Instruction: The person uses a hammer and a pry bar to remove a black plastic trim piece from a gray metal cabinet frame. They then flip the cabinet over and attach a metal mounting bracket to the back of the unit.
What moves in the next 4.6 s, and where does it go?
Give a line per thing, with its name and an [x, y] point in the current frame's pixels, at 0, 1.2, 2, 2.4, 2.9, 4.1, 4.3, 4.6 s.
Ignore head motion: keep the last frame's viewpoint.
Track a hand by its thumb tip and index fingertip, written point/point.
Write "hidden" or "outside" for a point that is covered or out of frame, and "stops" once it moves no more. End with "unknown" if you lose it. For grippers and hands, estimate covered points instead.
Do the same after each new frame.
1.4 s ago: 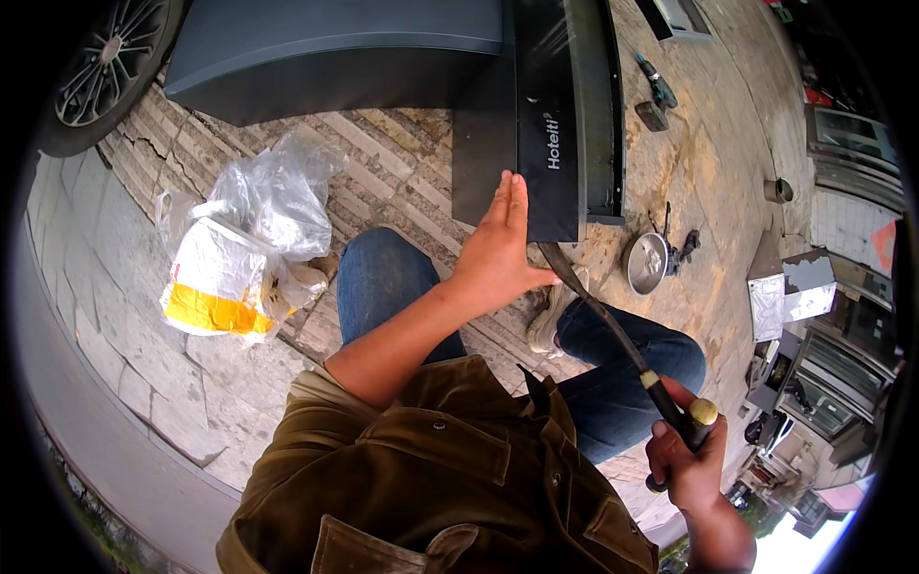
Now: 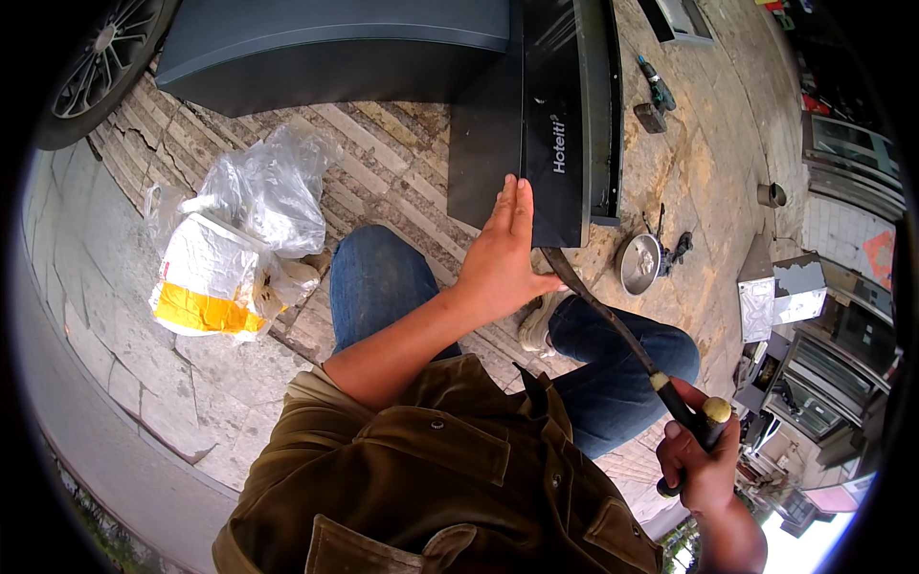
T-handled metal pry bar: [635, 347] [641, 346] [652, 341] [682, 330] [707, 337] [719, 338] stops
left hand: [554, 282]/[517, 178] [558, 283]/[518, 183] [533, 271]/[518, 183] [403, 209]/[395, 174] [403, 238]/[397, 210] [412, 246]/[406, 222] stops
right hand: [670, 430]/[673, 386] [676, 427]/[676, 383] [696, 421]/[699, 379] [722, 435]/[722, 382] [733, 438]/[734, 383] stops

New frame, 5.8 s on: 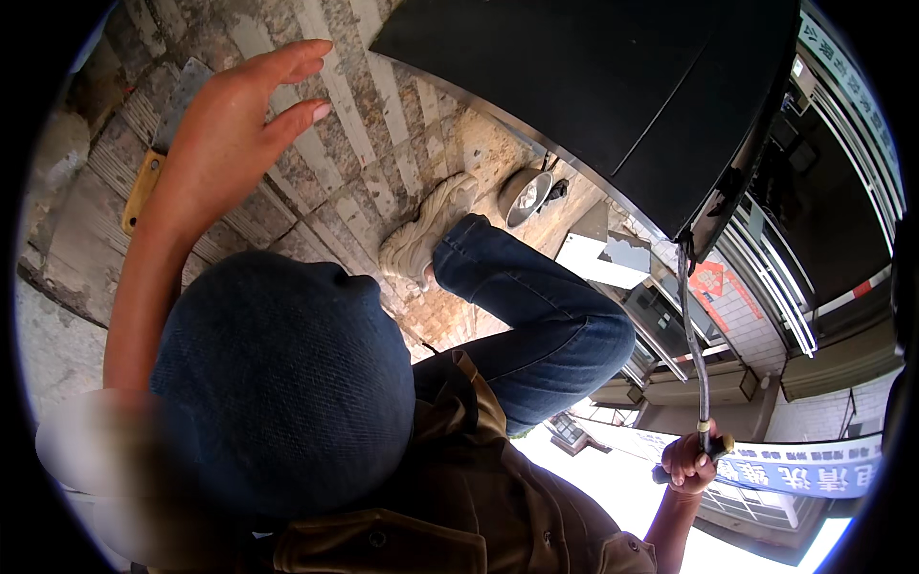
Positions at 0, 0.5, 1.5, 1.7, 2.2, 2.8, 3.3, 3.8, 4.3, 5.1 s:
T-handled metal pry bar: [699, 364] [690, 375] [652, 397] [651, 410] [641, 414] [602, 405] [713, 222] [643, 193] [645, 258] [688, 313]
left hand: [305, 108]/[319, 47] [253, 56]/outside [242, 64]/[244, 4] [245, 63]/[243, 4] [241, 64]/[239, 4] [247, 66]/[240, 6] [180, 89]/[201, 18] unknown
right hand: [703, 461]/[702, 417] [694, 463]/[698, 422] [683, 464]/[694, 427] [680, 467]/[687, 427] [666, 466]/[679, 423] [617, 477]/[630, 443] [690, 289]/[688, 259] [642, 261]/[627, 228] [644, 310]/[637, 284] [686, 338]/[681, 328]

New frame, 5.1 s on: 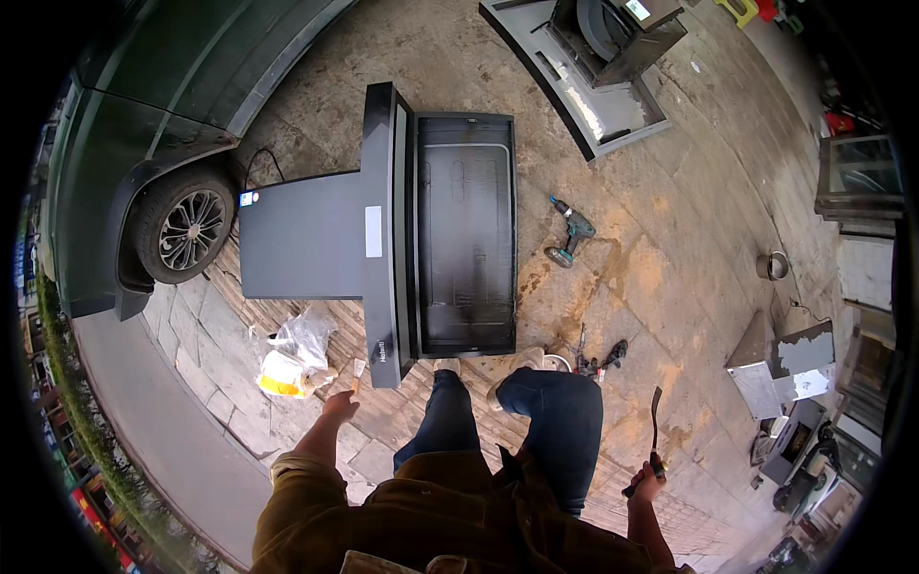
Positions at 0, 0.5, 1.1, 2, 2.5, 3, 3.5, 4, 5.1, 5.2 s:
T-handled metal pry bar: [655, 438] [731, 270] [686, 43] outside [371, 8] [379, 43] stops
left hand: [362, 404]/[355, 390] [456, 377]/[444, 367] [525, 258]/[509, 256] [383, 37]/[390, 48] [380, 48]/[381, 48] [385, 76]/[383, 77] stops
right hand: [646, 466]/[653, 455] [739, 307]/[737, 295] [732, 78]/[717, 67] outside outside [389, 13]/[379, 24] stops

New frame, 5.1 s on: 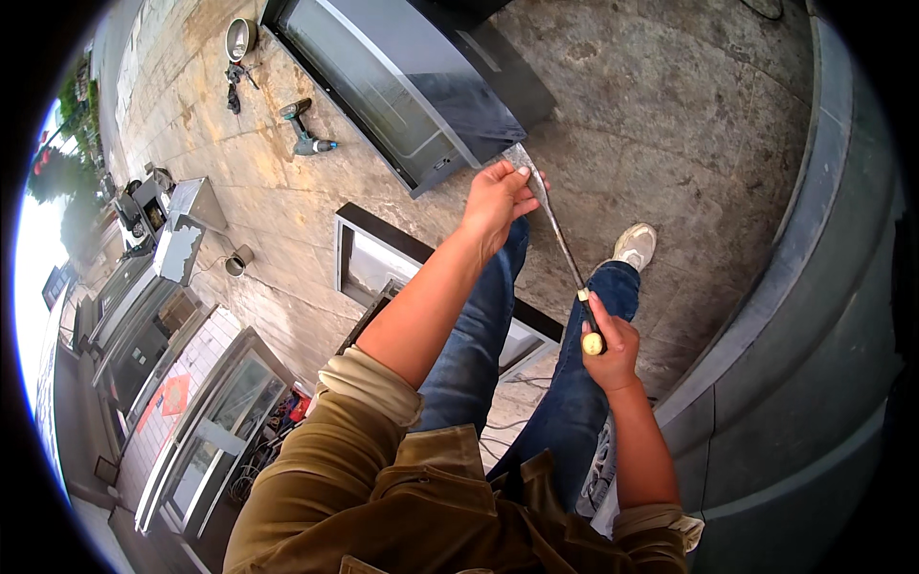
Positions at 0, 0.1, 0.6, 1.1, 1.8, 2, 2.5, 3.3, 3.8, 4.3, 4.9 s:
T-handled metal pry bar: [564, 247] [563, 249] [551, 260] [550, 257] [563, 224] [571, 202] [515, 203] [579, 45] outside hidden hidden
long black glass trim panel: [402, 36] [402, 36] [402, 36] [402, 36] [402, 36] [402, 36] [402, 36] outside outside outside outside
left hand: [525, 168]/[535, 171] [525, 169]/[535, 172] [519, 166]/[534, 164] [519, 165]/[535, 162] [527, 156]/[545, 156] [529, 150]/[547, 151] [447, 143]/[451, 165] [465, 87]/[440, 100] [460, 93]/[431, 111] [464, 91]/[442, 111] [442, 73]/[425, 93]
right hand: [585, 326]/[590, 294] [581, 331]/[587, 297] [567, 360]/[575, 309] [559, 372]/[575, 306] [568, 328]/[585, 256] [560, 275]/[579, 229] [589, 269]/[596, 238] [596, 90]/[601, 53] [415, 38]/outside [372, 43]/outside [381, 21]/outside

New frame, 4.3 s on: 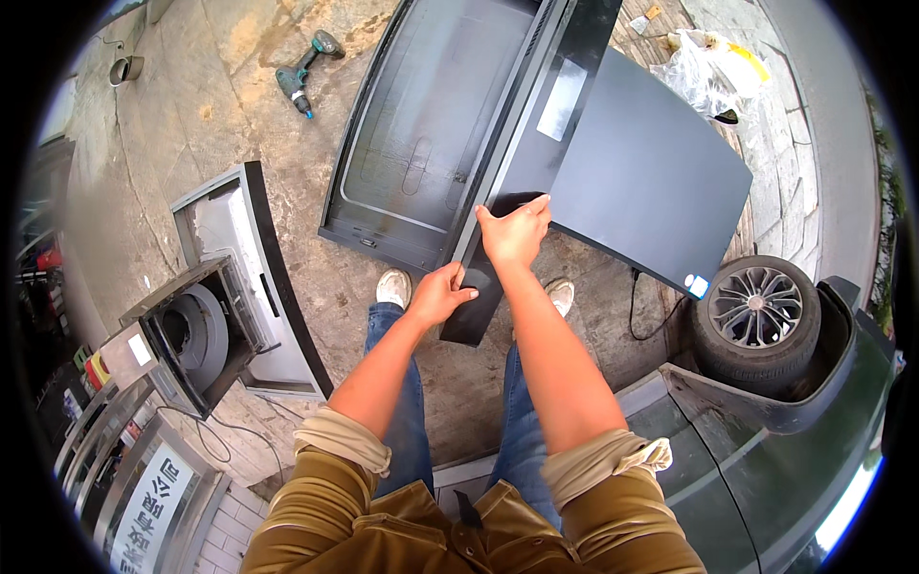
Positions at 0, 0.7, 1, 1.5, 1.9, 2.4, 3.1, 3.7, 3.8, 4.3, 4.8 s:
long black glass trim panel: [557, 112] [566, 130] [573, 156] [598, 140] [619, 156] [608, 174] [597, 162] stops
black connector cable: hidden hidden [555, 85] [555, 85] [555, 85] [555, 85] [624, 61] [617, 181] [614, 185] [529, 110] hidden
left hand: [475, 294]/[452, 288] [485, 287]/[464, 282] [501, 294]/[493, 284] [537, 319]/[534, 312] [541, 331]/[539, 325] [546, 334]/[547, 319] [637, 79]/[638, 52] [661, 180]/[657, 173] [652, 187]/[644, 181] [623, 176]/[608, 169] [575, 160]/[567, 129]
right hand: [482, 209]/[553, 200] [502, 201]/[561, 189] [522, 208]/[540, 191] [561, 233]/[559, 214] [569, 256]/[571, 236] [565, 267]/[566, 257] [623, 273]/[624, 259] [657, 193]/[656, 191] [653, 199]/[653, 197] [656, 215]/[657, 208] [673, 235]/[663, 228]

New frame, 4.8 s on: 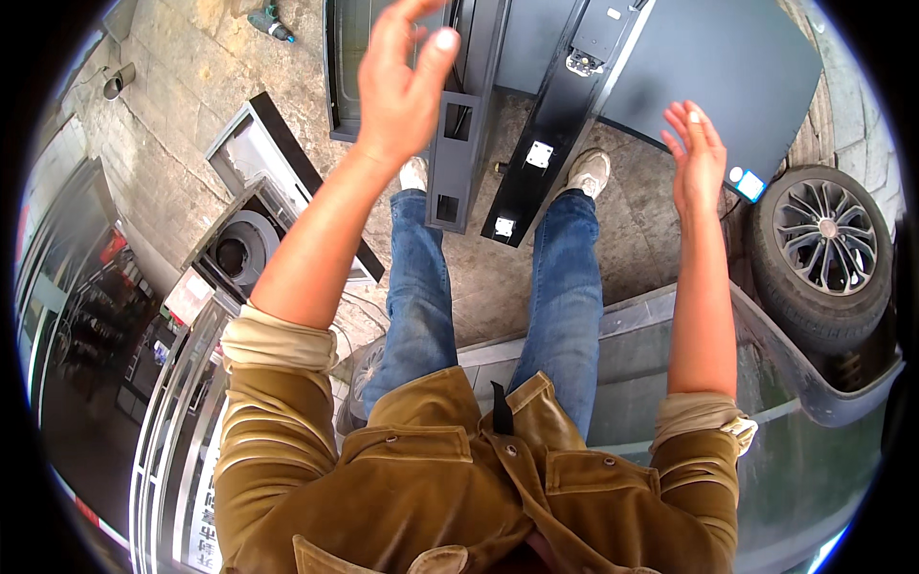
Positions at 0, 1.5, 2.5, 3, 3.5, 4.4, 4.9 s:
long black glass trim panel: [600, 29] [553, 48] [548, 116] [539, 110] [522, 106] [556, 105] [554, 103]
left hand: [438, 29]/outside [481, 98]/[475, 117] [392, 130]/[380, 138] [413, 82]/[394, 87] [410, 72]/[391, 76] [737, 156]/[734, 132] [724, 151]/[733, 133]
right hand: [694, 110]/[686, 100] [558, 145]/[553, 138] [740, 153]/[702, 94] [718, 156]/[699, 132] [692, 153]/[663, 138] [624, 140]/[607, 132] [622, 138]/[604, 129]

